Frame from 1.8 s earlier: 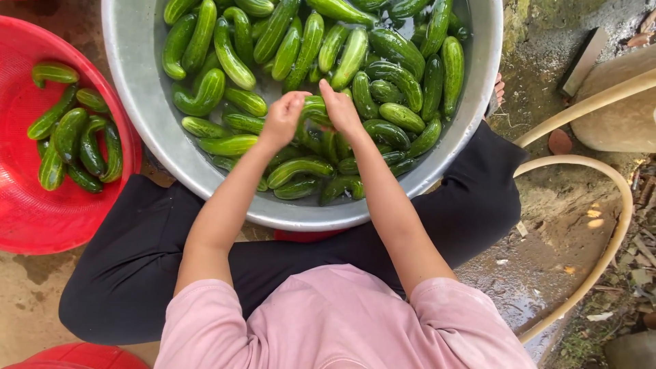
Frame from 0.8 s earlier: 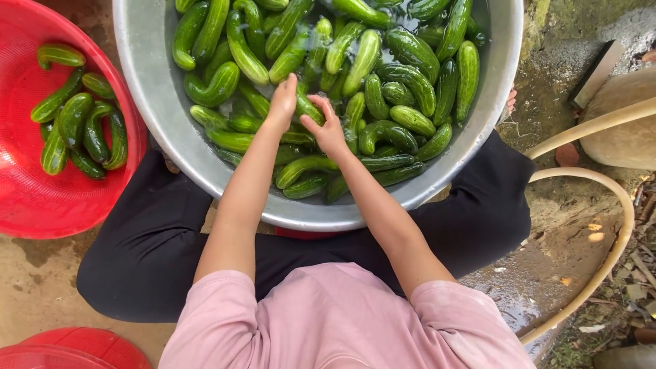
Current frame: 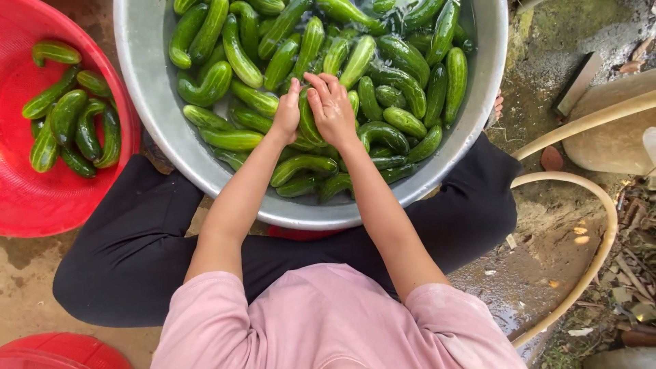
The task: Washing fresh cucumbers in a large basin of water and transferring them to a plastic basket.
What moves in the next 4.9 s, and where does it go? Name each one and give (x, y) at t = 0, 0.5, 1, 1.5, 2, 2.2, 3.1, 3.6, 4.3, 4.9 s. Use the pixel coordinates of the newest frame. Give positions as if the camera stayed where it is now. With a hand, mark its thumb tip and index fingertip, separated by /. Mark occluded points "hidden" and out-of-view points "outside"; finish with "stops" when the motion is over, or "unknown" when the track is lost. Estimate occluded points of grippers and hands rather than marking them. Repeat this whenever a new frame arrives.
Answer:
curved plump green cucumber: (309, 116) (298, 101) (298, 95) (312, 104) (104, 57) (59, 105) (67, 145) stops
long dark green cucumber: hidden hidden hidden (268, 126) (268, 126) (268, 126) (284, 93) (296, 90) (296, 102) (301, 97)
left hand: (293, 78)/(315, 85) (305, 92)/(294, 83) (306, 97)/(294, 91) (323, 100)/(312, 82) (85, 45)/(91, 38) (46, 113)/(59, 108) (252, 52)/(253, 57) (313, 92)/(291, 86) (273, 37)/(287, 45) (282, 54)/(287, 60)
right hand: (308, 92)/(304, 73) (321, 102)/(320, 103) (300, 124)/(307, 100) (318, 105)/(311, 127) (332, 87)/(321, 89) (311, 115)/(314, 110) (316, 115)/(314, 102) (293, 132)/(317, 110) (316, 106)/(306, 111) (303, 124)/(311, 118)

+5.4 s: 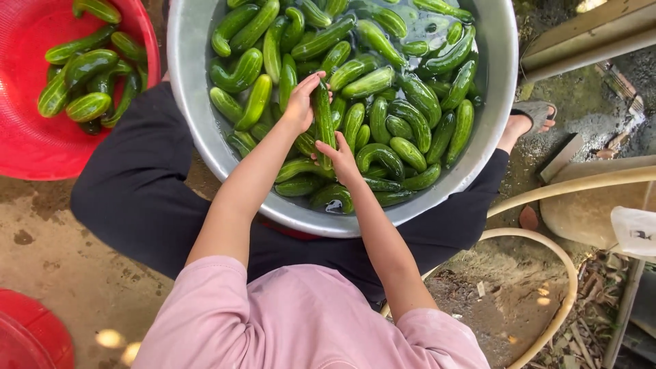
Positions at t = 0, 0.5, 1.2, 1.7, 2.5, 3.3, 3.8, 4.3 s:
left hand: (317, 76)/(322, 71) (315, 88)/(309, 77) (325, 106)/(303, 96) (319, 104)/(308, 96) (337, 118)/(309, 108) (329, 109)/(303, 99) (334, 86)/(328, 92) (314, 82)/(309, 88)
right hand: (315, 141)/(327, 135) (313, 139)/(325, 130) (307, 146)/(331, 132) (311, 143)/(330, 132) (318, 149)/(339, 139) (312, 151)/(332, 135) (320, 151)/(330, 138) (308, 153)/(331, 136)

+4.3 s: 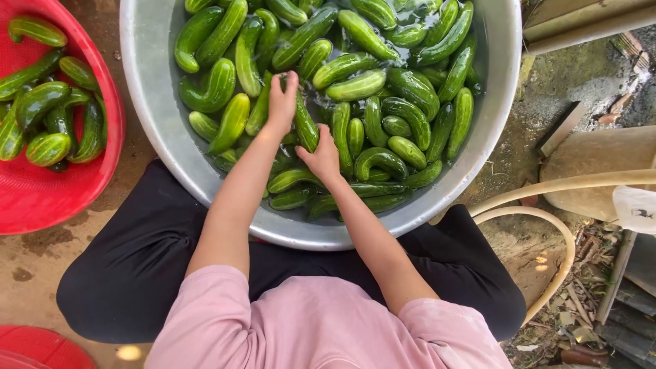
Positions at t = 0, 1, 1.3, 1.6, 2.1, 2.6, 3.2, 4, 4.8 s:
long dark green cucumber: (301, 116) (304, 89) (304, 93) (252, 61) (82, 100) (70, 97) stops
slender light green cucumber: hidden hidden hidden (288, 103) (288, 103) (288, 103) (302, 109) (317, 107) (317, 113)
left hand: (296, 72)/(291, 78) (318, 88)/(312, 81) (314, 90)/(308, 89) (238, 36)/(258, 52) (58, 103)/(70, 94) (271, 53)/(265, 45) (307, 77)/(302, 72) (326, 100)/(307, 80) (325, 89)/(313, 88)
right hand: (297, 148)/(319, 127) (308, 135)/(324, 111) (304, 141)/(318, 117) (323, 120)/(321, 109) (351, 105)/(348, 105) (343, 110)/(340, 109) (320, 121)/(321, 100) (313, 137)/(324, 129) (313, 143)/(323, 131)

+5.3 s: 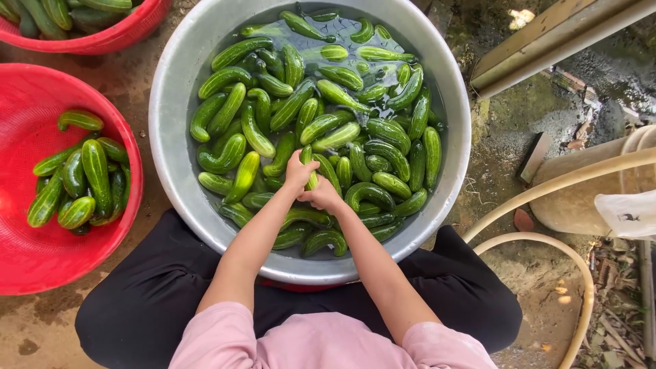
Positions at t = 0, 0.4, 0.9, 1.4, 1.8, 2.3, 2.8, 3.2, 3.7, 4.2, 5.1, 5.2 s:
slender light green cucumber: (309, 168) (307, 166) (299, 159) (307, 161) (306, 183) (311, 183) (316, 178) (269, 128) (114, 178) (116, 164) stops
left hand: (320, 164)/(310, 155) (313, 156)/(305, 151) (307, 156)/(293, 150) (297, 142)/(316, 139) (300, 199)/(305, 185) (296, 189)/(300, 174) (318, 192)/(312, 179) (285, 139)/(265, 123) (111, 172)/(100, 179) (290, 160)/(271, 142) (321, 156)/(337, 163) (317, 150)/(337, 160)
right hand: (300, 199)/(309, 187) (300, 193)/(308, 184) (300, 194)/(311, 179) (306, 188)/(311, 174) (322, 193)/(315, 177) (307, 184)/(317, 178) (324, 164)/(326, 174) (343, 151)/(329, 159) (328, 169)/(327, 169) (325, 176)/(321, 177) (334, 141)/(321, 141) (343, 141)/(328, 145)

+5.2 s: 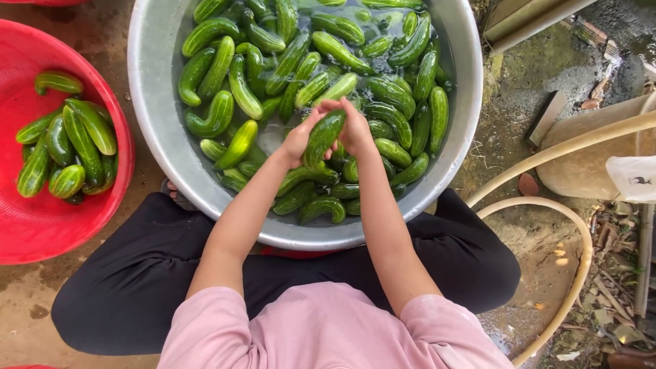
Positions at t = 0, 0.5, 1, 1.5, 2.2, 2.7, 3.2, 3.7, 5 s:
short thick green cucumber: (323, 136) (290, 128) (307, 131) (318, 125) (293, 129) (306, 143) (181, 87) (84, 139) (112, 155)
long striped green cucumber: hidden hidden hidden hidden hidden hidden (313, 149) (313, 149) (297, 122)
left hand: (314, 106)/(337, 118) (284, 110)/(285, 115) (301, 104)/(316, 116) (308, 103)/(317, 104) (292, 112)/(287, 120) (309, 114)/(316, 119) (201, 81)/(171, 71) (82, 135)/(83, 149) (316, 121)/(283, 122)
right hand: (344, 96)/(327, 100) (341, 125)/(330, 127) (329, 108)/(326, 103) (307, 120)/(329, 92) (325, 127)/(324, 126) (322, 107)/(315, 102) (351, 110)/(347, 106) (330, 142)/(327, 129) (310, 155)/(322, 136)

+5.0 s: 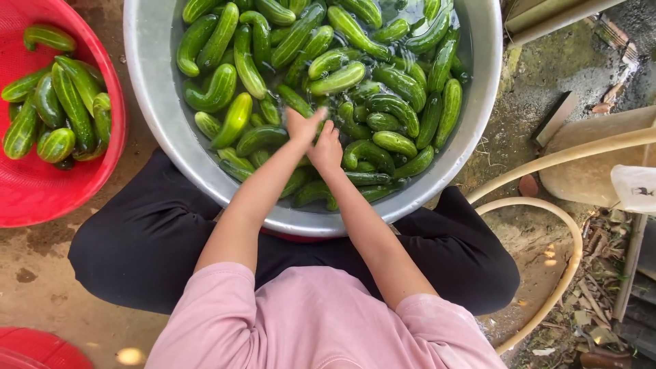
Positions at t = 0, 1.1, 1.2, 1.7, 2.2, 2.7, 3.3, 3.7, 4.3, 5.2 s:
long striped green cucumber: (302, 108) (313, 83) (315, 88) (323, 95) (307, 73) (295, 87) (305, 114) (305, 111) (309, 107) (294, 96)
left hand: (322, 108)/(288, 106) (340, 93)/(310, 66) (341, 98)/(313, 70) (329, 120)/(316, 81) (322, 103)/(301, 57) (288, 70)/(291, 78) (317, 116)/(288, 103) (322, 114)/(302, 110) (309, 71)/(306, 81) (298, 87)/(288, 90)
right hand: (314, 143)/(328, 124) (309, 132)/(314, 109) (315, 136)/(315, 113) (353, 128)/(326, 131) (335, 106)/(325, 104) (331, 112)/(315, 108) (308, 148)/(320, 135) (306, 146)/(323, 127) (333, 110)/(306, 130) (309, 120)/(313, 116)

